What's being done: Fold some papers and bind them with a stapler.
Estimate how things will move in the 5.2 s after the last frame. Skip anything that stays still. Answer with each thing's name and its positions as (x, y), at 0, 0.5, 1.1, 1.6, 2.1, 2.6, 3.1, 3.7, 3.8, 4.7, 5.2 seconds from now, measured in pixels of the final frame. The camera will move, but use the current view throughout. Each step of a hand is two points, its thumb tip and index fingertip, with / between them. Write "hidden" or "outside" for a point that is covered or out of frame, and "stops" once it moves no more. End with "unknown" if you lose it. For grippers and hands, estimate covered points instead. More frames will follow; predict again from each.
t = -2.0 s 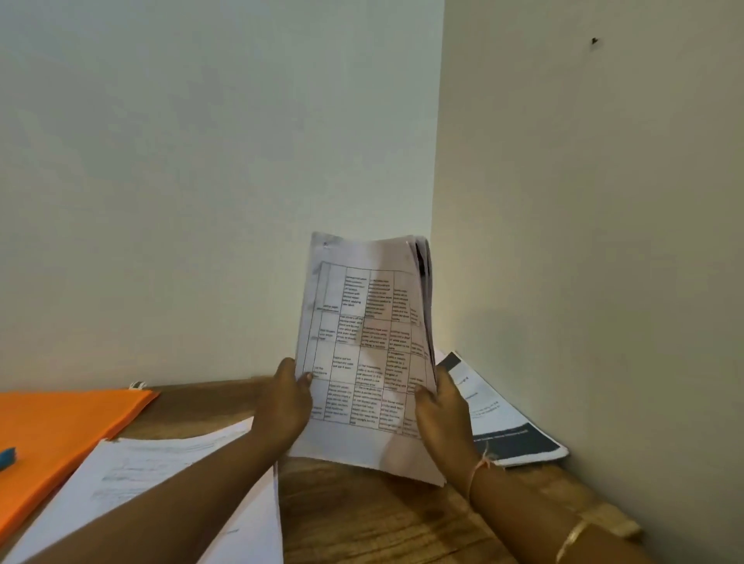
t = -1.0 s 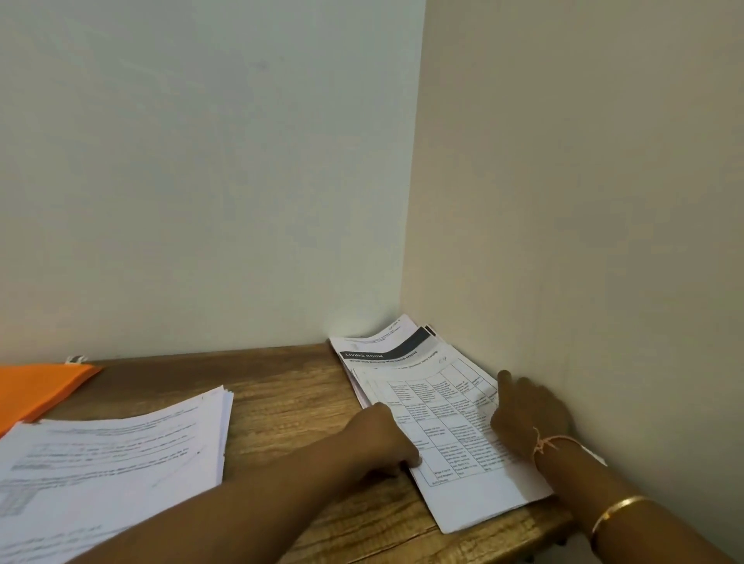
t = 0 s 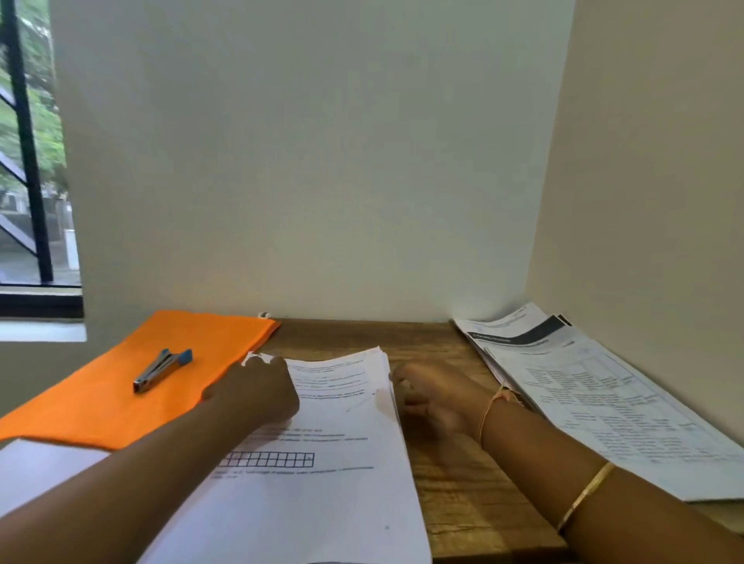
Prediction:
paper stack with small grid diagram: (300, 448) (318, 435) (367, 278) (353, 314) (339, 399) stops
left hand: (285, 387)/(276, 366) (280, 383)/(279, 365) (315, 258)/(300, 224) (305, 316)/(308, 308) (302, 349)/(300, 353) (341, 361)/(347, 357) (344, 368)/(346, 367) (344, 371)/(328, 317) (344, 372)/(317, 306) (340, 373)/(333, 329) (335, 371)/(350, 358)
right hand: (389, 379)/(383, 376) (398, 388)/(383, 376) (430, 265)/(428, 245) (407, 325)/(398, 314) (393, 356)/(393, 355) (367, 354)/(380, 326) (366, 356)/(375, 351) (370, 328)/(359, 312) (361, 327)/(352, 318) (370, 349)/(355, 344) (381, 321)/(374, 313)

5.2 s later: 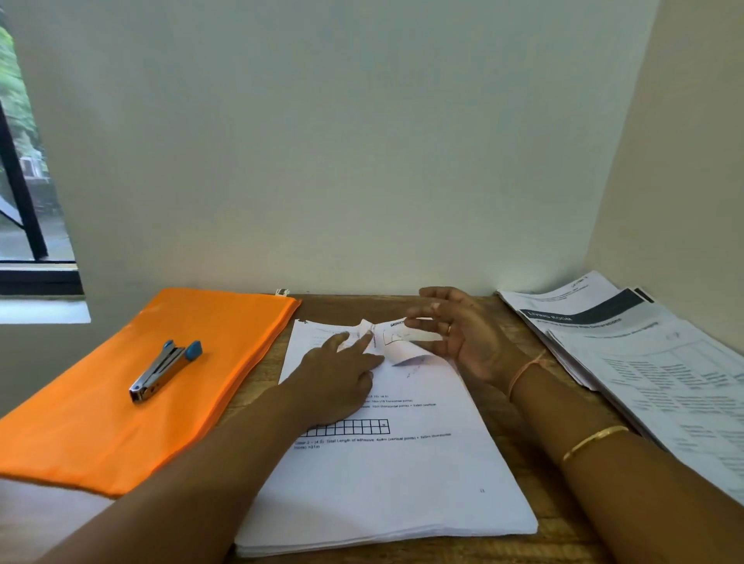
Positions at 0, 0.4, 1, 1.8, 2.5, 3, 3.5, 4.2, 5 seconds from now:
left hand: (373, 366)/(388, 347) (381, 376)/(376, 361) (381, 376)/(377, 358) (379, 377)/(379, 357) (375, 375)/(372, 347) (377, 377)/(372, 348) (376, 377)/(372, 348) (374, 377)/(359, 350) (374, 379)/(366, 345)
right hand: (428, 305)/(419, 294) (416, 346)/(421, 318) (419, 346)/(423, 336) (405, 336)/(384, 337) (435, 332)/(426, 314) (418, 346)/(424, 327) (445, 332)/(423, 327) (394, 359)/(376, 365) (414, 346)/(422, 328)

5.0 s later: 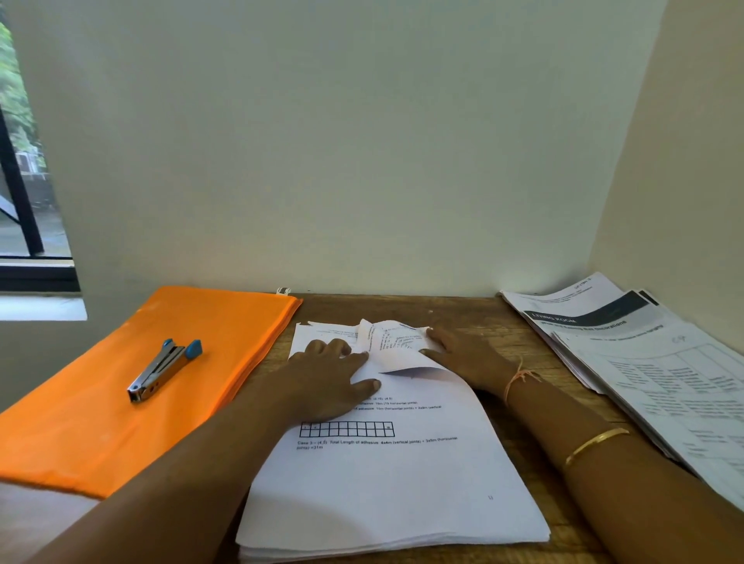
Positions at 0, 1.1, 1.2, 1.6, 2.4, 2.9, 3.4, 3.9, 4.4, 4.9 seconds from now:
left hand: (378, 380)/(370, 346) (377, 381)/(372, 348) (379, 383)/(370, 352) (374, 378)/(368, 343) (378, 378)/(367, 345) (378, 391)/(360, 357) (322, 352)/(315, 357) (355, 344)/(318, 311) (347, 335)/(340, 314) (347, 333)/(351, 327)
right hand: (418, 347)/(426, 328) (389, 327)/(374, 311) (381, 351)/(365, 334) (415, 325)/(398, 322) (439, 318)/(424, 297) (424, 327)/(425, 285) (376, 379)/(351, 360) (417, 325)/(405, 300) (418, 346)/(411, 320) (422, 319)/(414, 287)

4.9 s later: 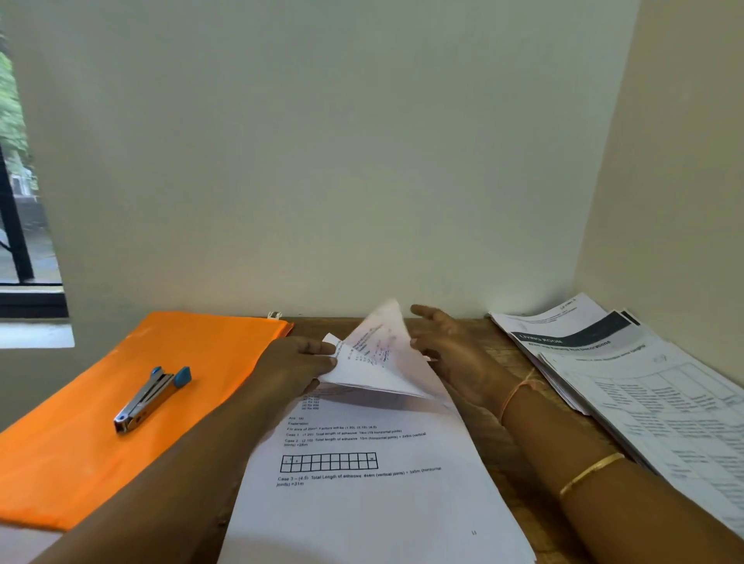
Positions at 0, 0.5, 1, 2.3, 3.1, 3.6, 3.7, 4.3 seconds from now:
paper stack with small grid diagram: (367, 448) (362, 451) (361, 452) (380, 394) (386, 283) (374, 324) (372, 336) (317, 298)
left hand: (336, 358)/(340, 352) (341, 365)/(326, 349) (339, 372)/(334, 355) (328, 344)/(292, 319) (325, 272)/(308, 248) (351, 329)/(359, 319) (356, 330)/(353, 323) (312, 325)/(309, 313)
right hand: (410, 343)/(403, 311) (416, 349)/(413, 316) (402, 378)/(399, 359) (432, 335)/(425, 302) (455, 287)/(445, 269) (446, 323)/(435, 319) (447, 323)/(440, 318) (382, 357)/(373, 335)

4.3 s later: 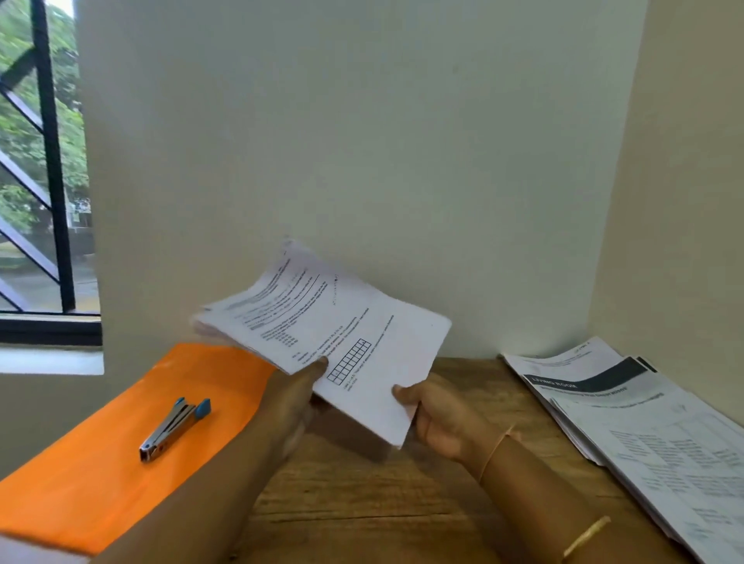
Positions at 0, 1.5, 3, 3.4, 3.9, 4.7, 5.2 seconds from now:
paper stack with small grid diagram: (331, 335) (391, 376) (421, 385) stops
silver and blue stapler: (172, 427) (172, 427) (172, 427) (172, 427) (210, 405) (273, 369) (294, 389)
left hand: (326, 361)/(323, 350) (309, 398)/(309, 398) (347, 383)/(351, 382) (347, 390)/(349, 387) (219, 398)/(178, 372) (289, 386)/(275, 344) (316, 398)/(297, 392)
right hand: (391, 395)/(383, 373) (479, 372)/(485, 352) (381, 385)/(370, 387) (375, 388)/(365, 387) stops

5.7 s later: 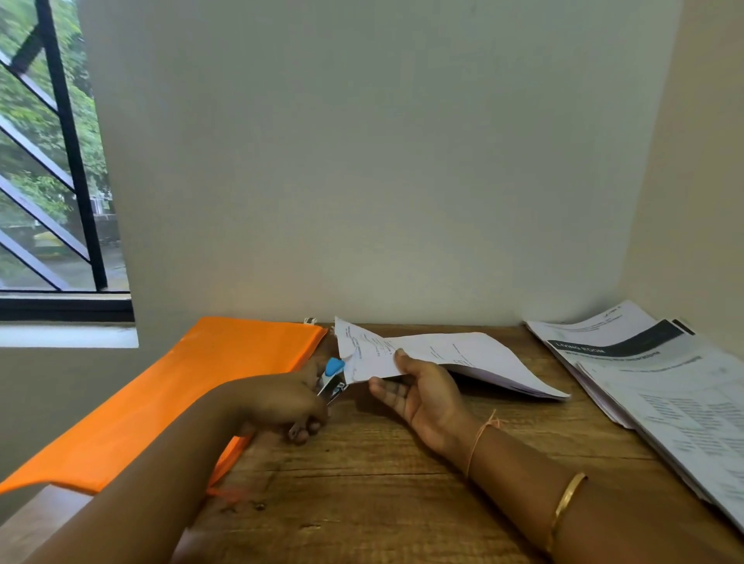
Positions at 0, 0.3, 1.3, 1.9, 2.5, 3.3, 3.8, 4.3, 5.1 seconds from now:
silver and blue stapler: (329, 384) (322, 400) (337, 404) (364, 403) (360, 388) (348, 389) (340, 379) stops
left hand: (335, 413)/(342, 377) (342, 418)/(343, 409) (361, 386)/(363, 403) (388, 405)/(387, 384) (386, 381)/(377, 359) (374, 364)/(374, 372) (355, 343)/(358, 365) (334, 364)/(344, 377) (339, 353)/(352, 360)

